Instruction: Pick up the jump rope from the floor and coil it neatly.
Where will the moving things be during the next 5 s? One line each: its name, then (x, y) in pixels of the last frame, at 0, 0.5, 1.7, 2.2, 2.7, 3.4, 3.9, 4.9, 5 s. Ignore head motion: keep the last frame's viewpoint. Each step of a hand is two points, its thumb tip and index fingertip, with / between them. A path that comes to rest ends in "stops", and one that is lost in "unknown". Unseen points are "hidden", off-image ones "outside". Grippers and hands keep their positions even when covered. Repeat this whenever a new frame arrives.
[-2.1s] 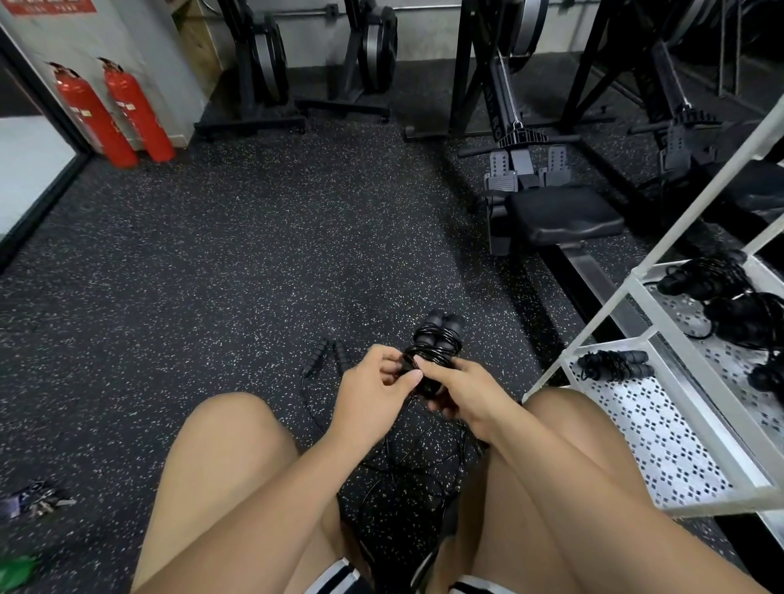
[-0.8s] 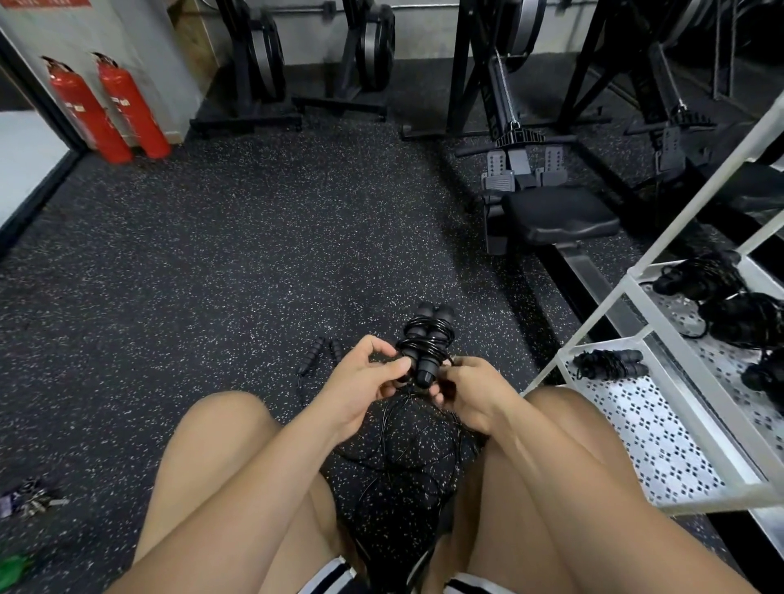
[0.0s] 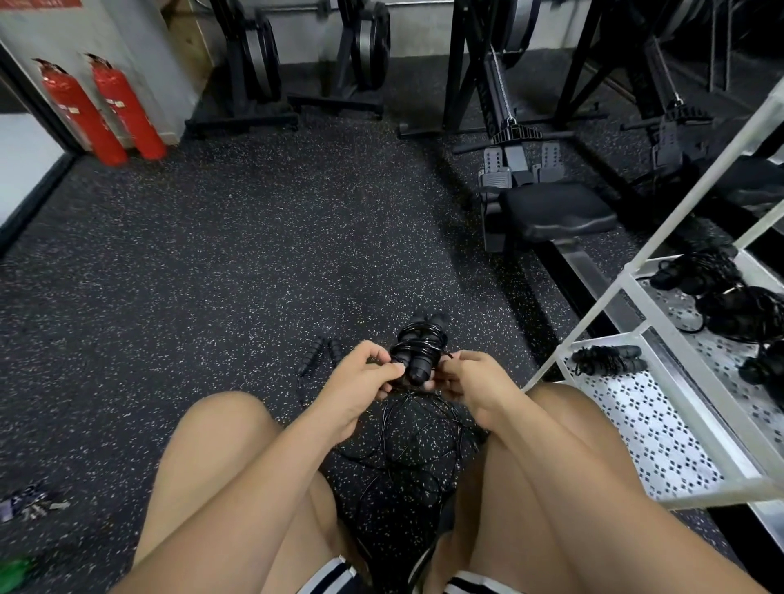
black jump rope: (419, 347) (415, 340) (413, 337) (416, 341) (420, 337) (412, 332) (411, 346) (402, 348) (405, 350)
left hand: (401, 368)/(390, 367) (404, 368)/(390, 369) (404, 363)/(388, 365) (401, 363)/(394, 357) (410, 366)/(418, 361) (406, 354)/(405, 356) (392, 356)/(396, 359) (389, 354)/(378, 359) (391, 359)/(380, 363)
right hand: (443, 371)/(439, 364) (401, 366)/(418, 355) (411, 366)/(422, 354) (419, 368)/(432, 360) (424, 359)/(433, 354) (415, 347)/(429, 348) (429, 357)/(434, 352) (420, 364)/(417, 369) (422, 367)/(421, 372)

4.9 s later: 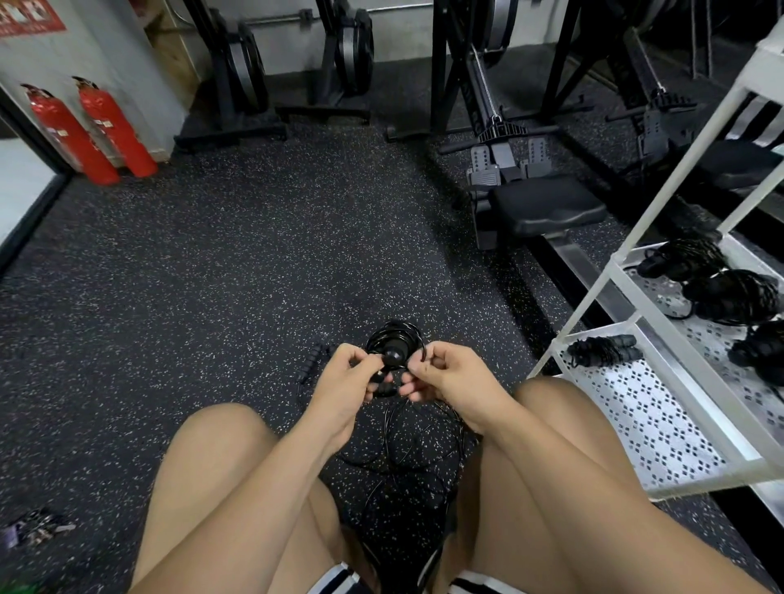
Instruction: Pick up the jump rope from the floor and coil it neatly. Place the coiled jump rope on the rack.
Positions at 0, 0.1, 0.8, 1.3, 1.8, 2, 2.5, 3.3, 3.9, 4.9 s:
black jump rope: (394, 350) (397, 352) (429, 331) (537, 320) (626, 370) (633, 379) stops
black jump rope: (415, 445) (415, 445) (415, 445) (415, 445) (415, 445) (415, 445) (415, 445) (423, 432) (412, 437) (403, 368)
left hand: (381, 358)/(371, 363) (384, 362)/(373, 367) (420, 354)/(406, 351) (500, 348)/(500, 329) (504, 360)/(502, 357) (486, 359)/(484, 358) (450, 373)/(447, 368) (395, 390)/(395, 378) (379, 396)/(376, 385) (402, 350)/(391, 355)
right hand: (413, 366)/(411, 371) (416, 368)/(414, 374) (458, 350)/(448, 344) (508, 311)/(523, 318) (596, 351)/(621, 387) (607, 368)/(610, 384) (616, 371)/(648, 401) (484, 381)/(484, 369) (453, 403)/(453, 399) (406, 313)/(418, 353)

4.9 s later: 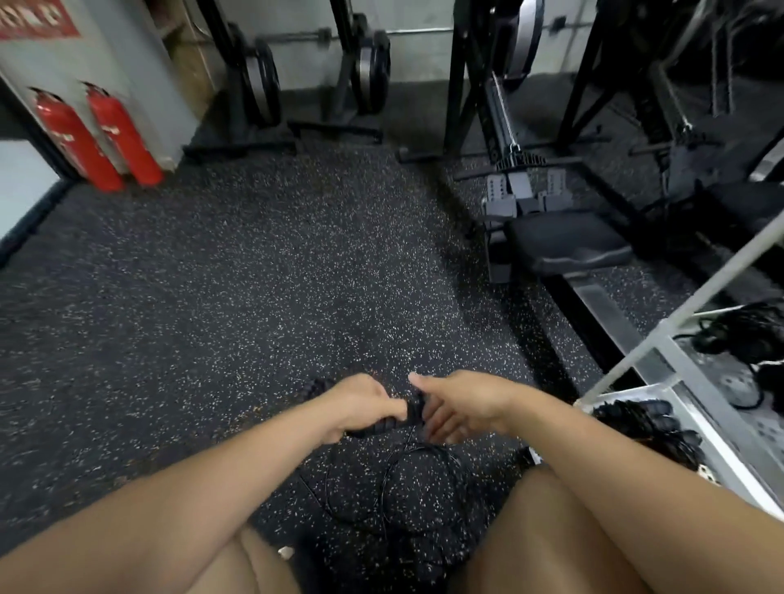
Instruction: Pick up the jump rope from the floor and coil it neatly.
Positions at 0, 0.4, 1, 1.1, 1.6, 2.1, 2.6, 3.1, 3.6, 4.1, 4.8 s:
black jump rope: (404, 423) (398, 425) (433, 401) (439, 390) (444, 388) (414, 395) (451, 382) (457, 392) (424, 397) (447, 371) (436, 375)
left hand: (405, 416)/(393, 420) (411, 392)/(401, 404) (398, 405)/(400, 397) (401, 414)/(406, 411) (388, 383)/(397, 383) (368, 345)/(374, 342) (414, 425)/(428, 411) (403, 387)/(401, 398) (385, 342)/(396, 340) (398, 380)/(426, 377) (390, 366)/(404, 372)
right hand: (412, 374)/(424, 419) (396, 365)/(393, 401) (409, 366)/(428, 371) (437, 334)/(445, 343) (431, 351)/(444, 346) (393, 404)/(396, 390) (437, 340)/(451, 330) (434, 359)/(445, 343) (389, 385)/(393, 372) (426, 341)/(432, 324) (427, 340)/(418, 317)

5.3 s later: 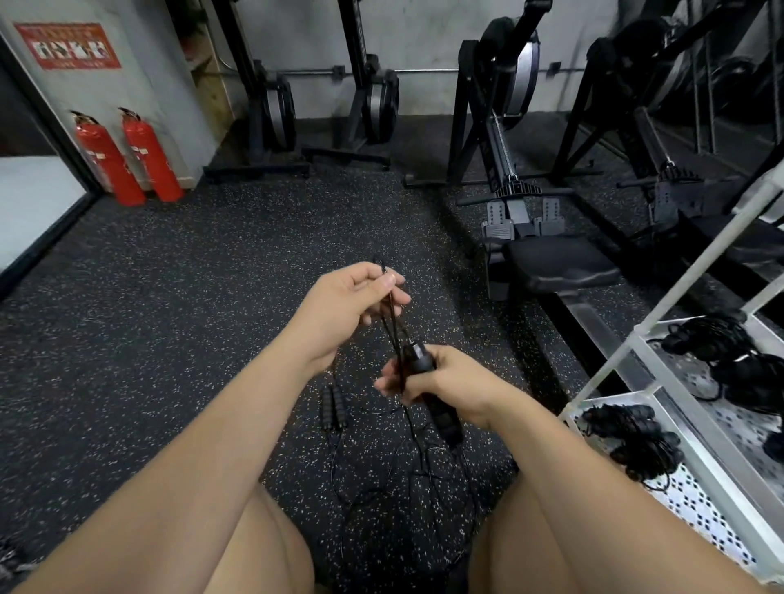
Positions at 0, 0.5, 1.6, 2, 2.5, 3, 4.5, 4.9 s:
black jump rope: (423, 386) (436, 373) (435, 371) (407, 383) (428, 352) (449, 319) (440, 311) (446, 322)
left hand: (387, 281)/(398, 286) (354, 289)/(373, 303) (390, 318)/(404, 318) (360, 279)/(373, 283) (382, 319)/(396, 326) (414, 394)/(416, 406) (428, 376)/(442, 397) (401, 358)/(416, 362)
right hand: (414, 397)/(395, 378) (411, 359)/(414, 360) (421, 343)/(413, 326) (390, 384)/(396, 376) (406, 310)/(411, 298) (456, 242)/(464, 232) (424, 248)/(433, 233) (433, 268)/(437, 259)

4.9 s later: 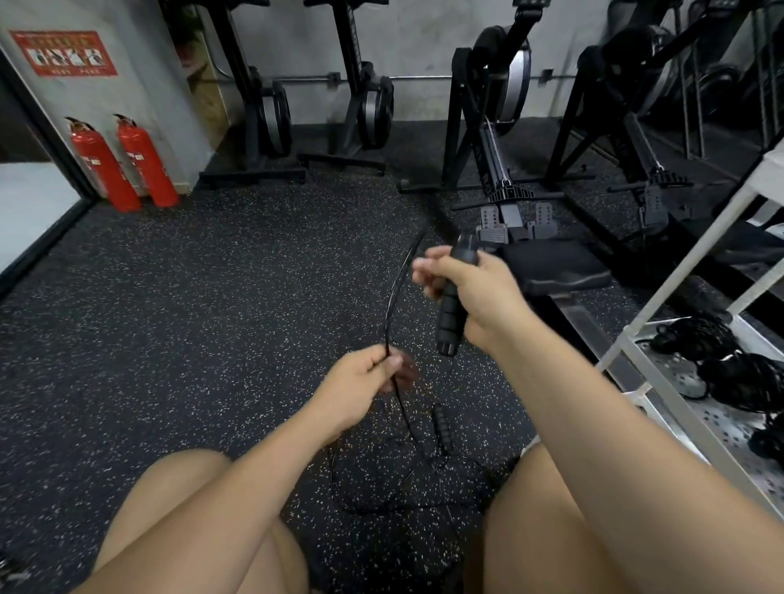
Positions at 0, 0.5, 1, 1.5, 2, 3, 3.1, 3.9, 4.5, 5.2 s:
black jump rope: (439, 325) (408, 383) (417, 357) (419, 294) (406, 370) (397, 355) (405, 342) (403, 384) (406, 380) (397, 361)
left hand: (395, 360)/(410, 364) (361, 310)/(379, 316) (374, 353)/(393, 336) (395, 378)/(409, 385) (362, 310)/(379, 313) (374, 324)/(410, 366) (381, 331)/(413, 374) (374, 337)/(396, 350) (393, 352)/(406, 350) (383, 343)/(395, 342)
right hand: (425, 271)/(429, 262) (387, 377)/(381, 362) (389, 322)/(396, 315) (406, 217)/(412, 212) (391, 335)/(392, 321) (379, 289)/(389, 275) (390, 269)/(401, 254) (418, 335)/(427, 347) (410, 345)/(406, 332) (385, 365)/(402, 318)

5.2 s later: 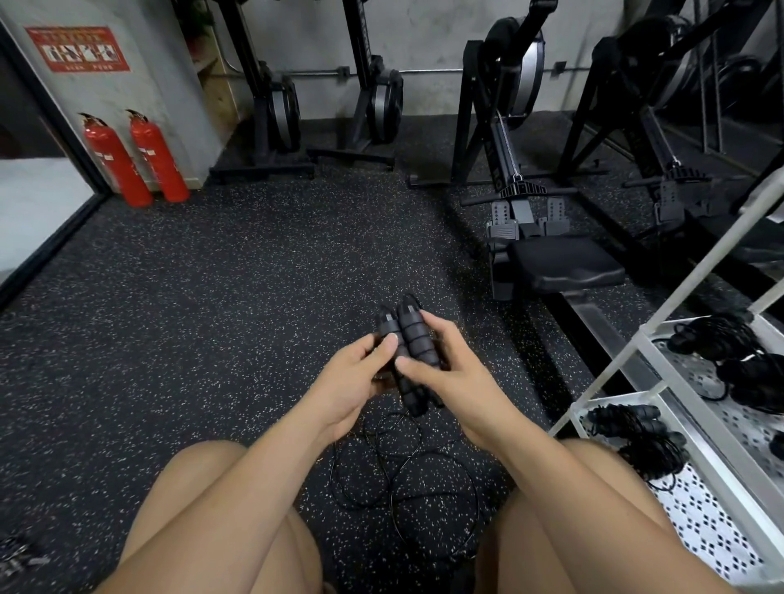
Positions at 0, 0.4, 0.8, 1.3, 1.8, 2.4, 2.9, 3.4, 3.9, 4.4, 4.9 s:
black jump rope: (409, 358) (405, 368) (391, 382) (409, 328) (407, 340) (435, 373) (414, 386) (452, 355) (418, 383) (448, 359) (414, 399)
left hand: (395, 339)/(407, 338) (371, 311)/(369, 322) (352, 303)/(370, 334) (349, 300)/(398, 341) (396, 386)/(416, 390) (421, 376)/(403, 396) (398, 363)/(402, 375) (414, 366)/(407, 388) (392, 358)/(402, 367) (411, 366)/(407, 390) (397, 352)/(394, 368)
right hand: (398, 361)/(415, 314) (405, 396)/(408, 357) (410, 421)/(397, 384) (407, 373)/(406, 336) (410, 379)/(408, 343) (455, 410)/(448, 374) (438, 432)/(404, 393) (460, 387)/(463, 354) (445, 425)/(410, 380) (461, 391)/(456, 362) (445, 436)/(407, 396)

